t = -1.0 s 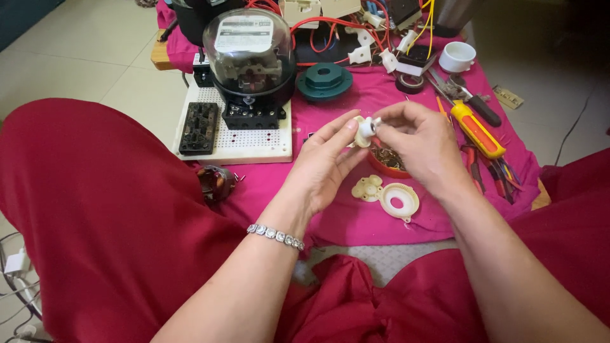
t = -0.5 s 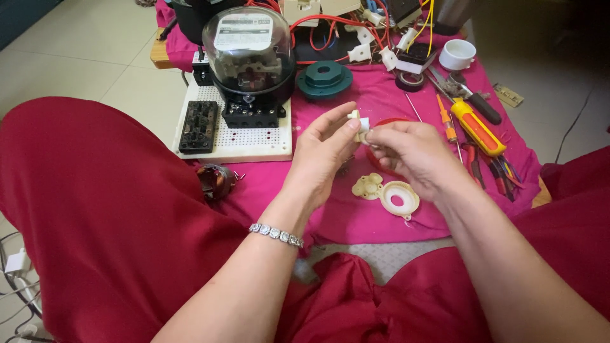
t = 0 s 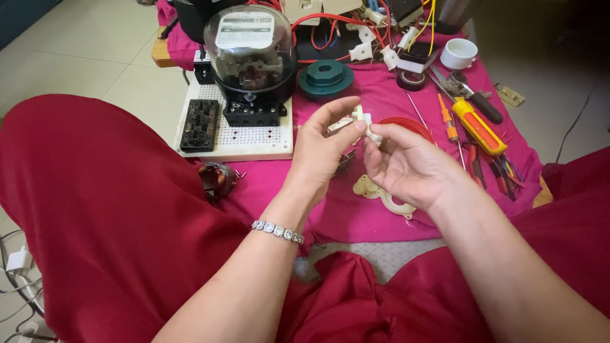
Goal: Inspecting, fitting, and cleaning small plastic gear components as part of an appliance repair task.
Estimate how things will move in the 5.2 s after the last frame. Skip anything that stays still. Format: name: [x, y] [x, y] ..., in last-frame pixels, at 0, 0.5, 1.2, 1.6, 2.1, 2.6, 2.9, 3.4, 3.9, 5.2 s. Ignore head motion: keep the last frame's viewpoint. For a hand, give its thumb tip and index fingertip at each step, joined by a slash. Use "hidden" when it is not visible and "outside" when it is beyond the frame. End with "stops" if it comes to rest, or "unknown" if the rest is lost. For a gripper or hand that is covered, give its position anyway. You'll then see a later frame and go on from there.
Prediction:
cream plastic gear with white cylindrical hub: [361, 119] [352, 119] [378, 128] [366, 125] [365, 122] [359, 119] [355, 120] stops
small white plastic shaft piece: [374, 136] [369, 117] hidden hidden hidden hidden hidden [372, 119] hidden hidden
left hand: [365, 126]/[354, 97] [356, 116]/[347, 106] [382, 134]/[371, 109] [360, 119]/[353, 110] [365, 118]/[354, 103] [359, 117]/[348, 100] [357, 118]/[344, 101] [359, 119]/[348, 108] [357, 118]/[348, 113] [365, 125]/[354, 117]
right hand: [375, 126]/[374, 135] [370, 130]/[365, 115] [381, 120]/[380, 123] [373, 127]/[374, 130] [377, 126]/[375, 134] [369, 127]/[370, 125] [366, 132]/[366, 127] [368, 126]/[378, 115] [365, 131]/[360, 118] [368, 128]/[363, 124]

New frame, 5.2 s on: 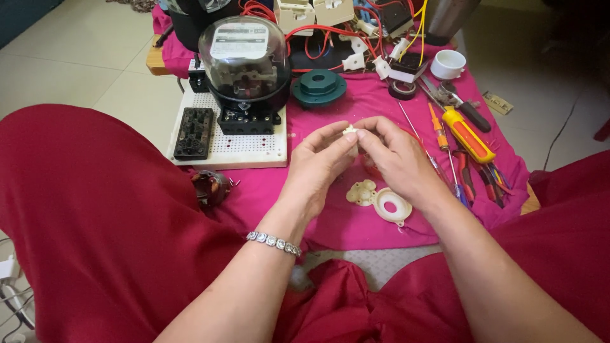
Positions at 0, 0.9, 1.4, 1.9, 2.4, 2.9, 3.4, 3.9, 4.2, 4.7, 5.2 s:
cream plastic gear with white cylindrical hub: [350, 132] [357, 138] [362, 142] [359, 135] [362, 145] [363, 145] [363, 142] [362, 148] [364, 148] [369, 148] [353, 126]
left hand: [358, 134]/[347, 125] [352, 121]/[355, 139] [372, 163]/[360, 122] [361, 139]/[353, 134] [355, 134]/[353, 143] [359, 137]/[352, 130] [369, 146]/[360, 126] [374, 166]/[361, 132] [363, 136]/[360, 146] [378, 167]/[369, 136] [345, 118]/[350, 116]
right hand: [361, 137]/[356, 133] [360, 137]/[362, 126] [365, 133]/[362, 138] [363, 137]/[362, 139] [366, 138]/[363, 141] [365, 135]/[363, 141] [366, 138]/[364, 141] [365, 142]/[362, 146] [369, 136]/[365, 141] [367, 134]/[366, 146] [393, 112]/[387, 115]

